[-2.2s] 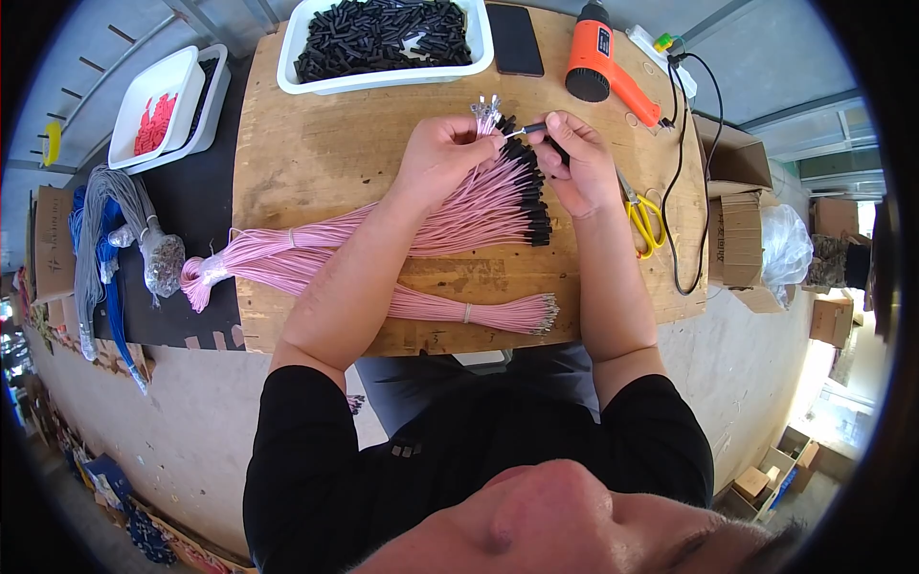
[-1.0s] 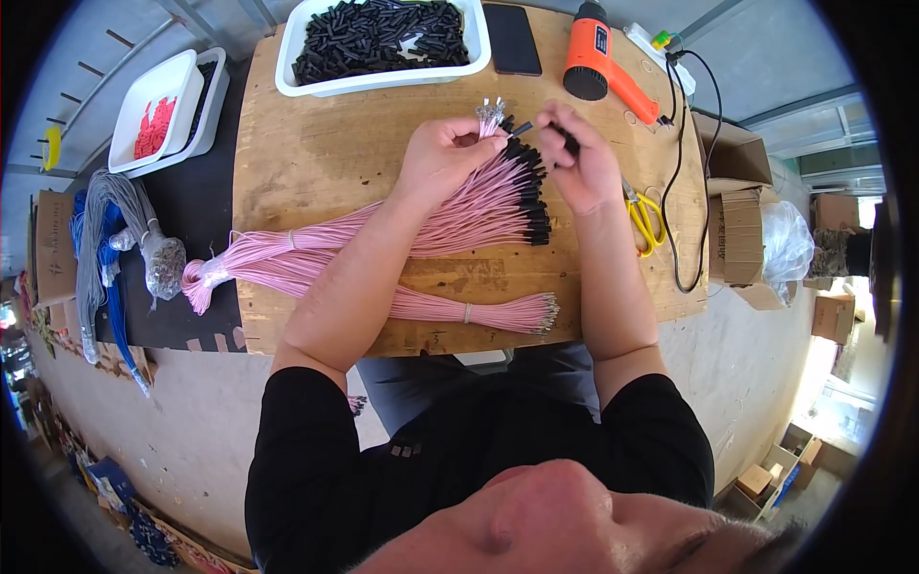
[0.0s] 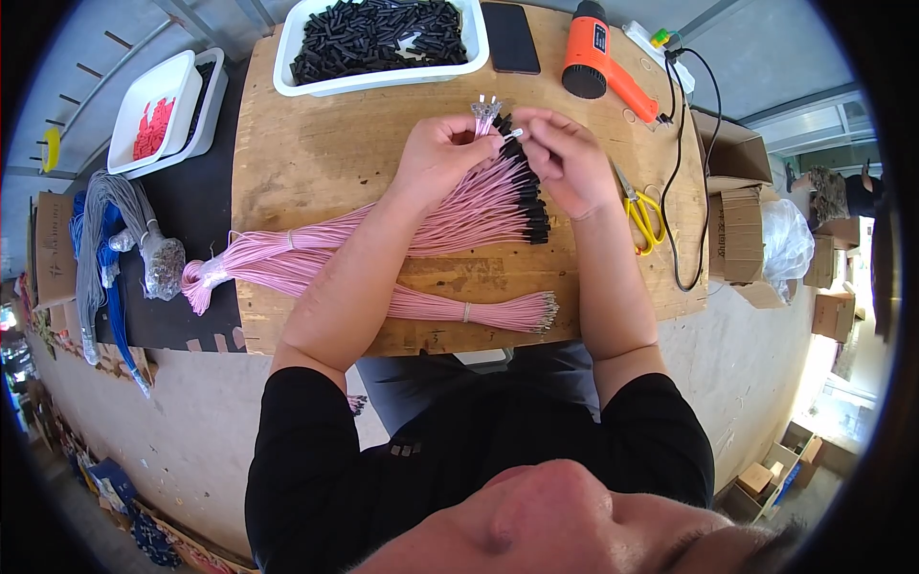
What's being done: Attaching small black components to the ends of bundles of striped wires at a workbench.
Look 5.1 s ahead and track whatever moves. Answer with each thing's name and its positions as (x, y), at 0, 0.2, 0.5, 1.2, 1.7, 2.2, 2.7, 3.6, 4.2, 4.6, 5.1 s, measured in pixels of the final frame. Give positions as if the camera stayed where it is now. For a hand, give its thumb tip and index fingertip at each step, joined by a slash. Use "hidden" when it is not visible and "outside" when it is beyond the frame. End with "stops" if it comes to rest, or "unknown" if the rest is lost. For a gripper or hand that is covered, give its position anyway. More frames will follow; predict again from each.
small black sleeve: hidden (553, 113) (548, 111) (521, 124) (523, 126) (521, 130) (532, 128) (517, 135) hidden hidden hidden
right hand: (541, 121)/(525, 112) (562, 112)/(547, 95) (553, 114)/(540, 102) (530, 131)/(526, 117) (533, 128)/(528, 114) (529, 128)/(526, 117) (550, 115)/(533, 118) (536, 121)/(522, 126) (546, 119)/(537, 110) (528, 133)/(523, 123) (555, 124)/(551, 104)

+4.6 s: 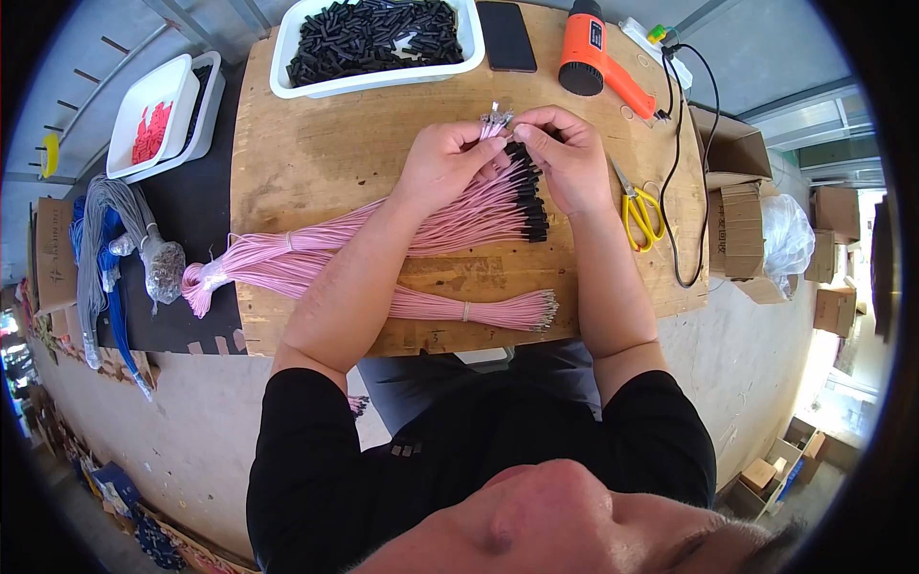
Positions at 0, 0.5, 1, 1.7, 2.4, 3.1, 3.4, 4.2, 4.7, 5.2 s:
small black sleeve: hidden (549, 112) (549, 107) (515, 126) (513, 129) (525, 125) (519, 130) hidden hidden hidden
left hand: (500, 145)/(506, 144) (491, 140)/(493, 135) (487, 132)/(488, 130) (488, 134)/(489, 131) (490, 140)/(491, 137) (489, 140)/(490, 139) (492, 142)/(494, 141) (494, 142)/(500, 130) (497, 145)/(501, 139) (498, 148)/(500, 143)
right hand: (524, 132)/(519, 122) (552, 122)/(547, 102) (559, 110)/(551, 97) (523, 132)/(519, 118) (521, 130)/(517, 117) (543, 114)/(526, 117) (536, 118)/(523, 122) (534, 120)/(525, 108) (525, 129)/(524, 120) (522, 131)/(520, 119)

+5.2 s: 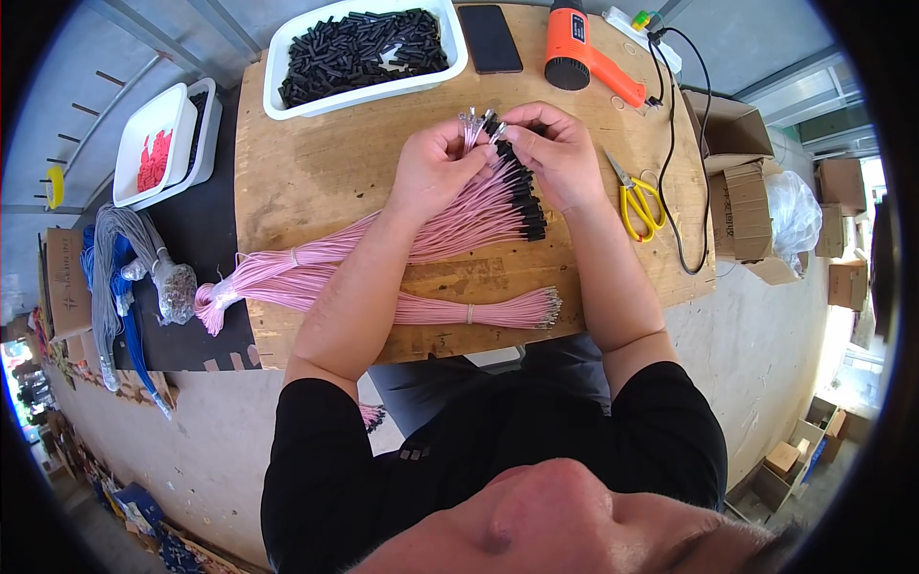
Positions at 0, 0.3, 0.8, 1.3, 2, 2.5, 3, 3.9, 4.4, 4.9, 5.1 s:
small black sleeve: hidden hidden hidden (545, 104) (506, 124) (508, 125) (508, 126) (519, 122) (508, 130) hidden hidden
left hand: (489, 150)/(491, 145) (489, 149)/(491, 144) (484, 143)/(486, 141) (478, 136)/(479, 136) (477, 136)/(478, 137) (481, 142)/(482, 141) stops
right hand: (510, 132)/(507, 120) (510, 134)/(505, 122) (512, 134)/(503, 123) (555, 104)/(541, 96) (516, 130)/(509, 116) (519, 126)/(510, 111) (518, 128)/(510, 113) (537, 107)/(519, 115) (525, 115)/(511, 122) (526, 117)/(520, 111) (512, 126)/(506, 119)

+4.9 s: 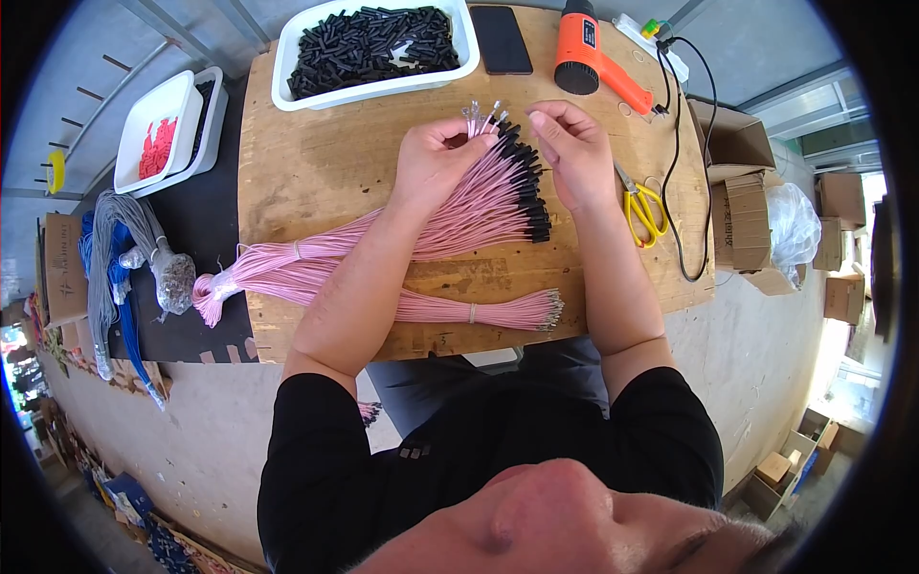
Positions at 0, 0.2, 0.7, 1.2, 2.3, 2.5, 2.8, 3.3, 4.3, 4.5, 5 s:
small black sleeve: hidden hidden hidden hidden (551, 103) (526, 120) (515, 126) (515, 125) (515, 131) (516, 131) (525, 124)
right hand: (536, 119)/(530, 113) (521, 128)/(515, 120) (567, 108)/(555, 100) (565, 112)/(554, 95) (561, 109)/(552, 96) (540, 124)/(531, 111) (525, 131)/(521, 117) (524, 130)/(520, 117) (523, 131)/(519, 121) (524, 130)/(520, 121) (545, 113)/(532, 121)

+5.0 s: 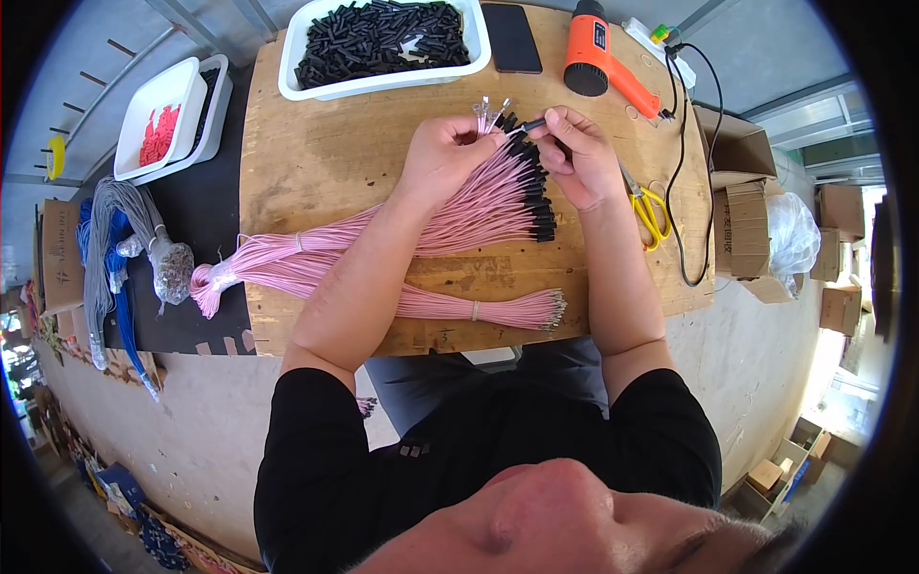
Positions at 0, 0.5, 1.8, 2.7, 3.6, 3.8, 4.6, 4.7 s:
small black sleeve: hidden hidden hidden (551, 109) (527, 123) stops
right hand: (555, 113)/(540, 121) (544, 119)/(535, 124) (557, 118)/(552, 104) (562, 110)/(555, 99) (535, 130)/(529, 115) stops

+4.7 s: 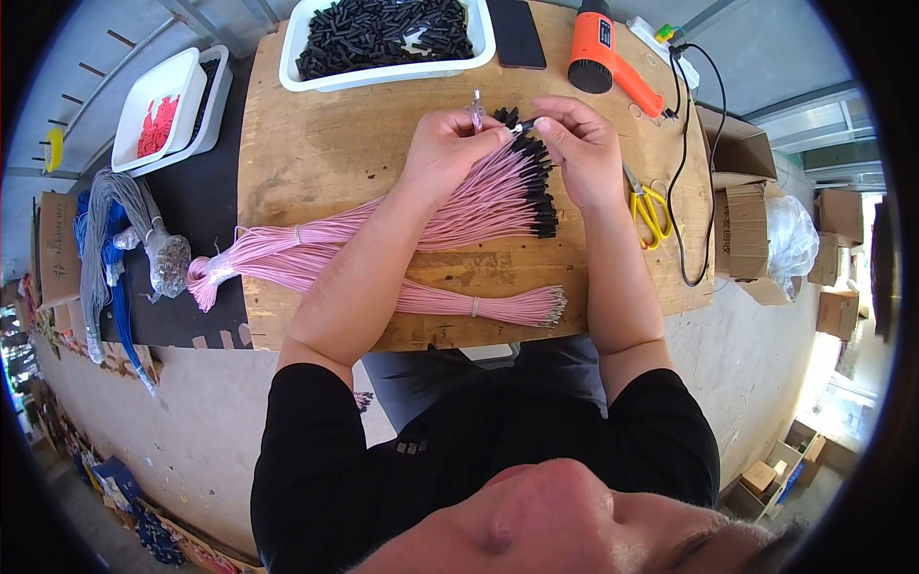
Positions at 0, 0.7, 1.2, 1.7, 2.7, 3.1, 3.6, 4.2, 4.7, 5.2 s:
small black sleeve: hidden hidden hidden hidden hidden hidden (547, 106) (532, 117) stops
right hand: (539, 125)/(535, 112) (536, 127)/(534, 114) (535, 130)/(532, 118) (560, 109)/(543, 111) (555, 111)/(539, 116) (571, 109)/(563, 94) (547, 117)/(539, 98) (538, 125)/(527, 111) (536, 131)/(537, 115) (540, 130)/(538, 113)

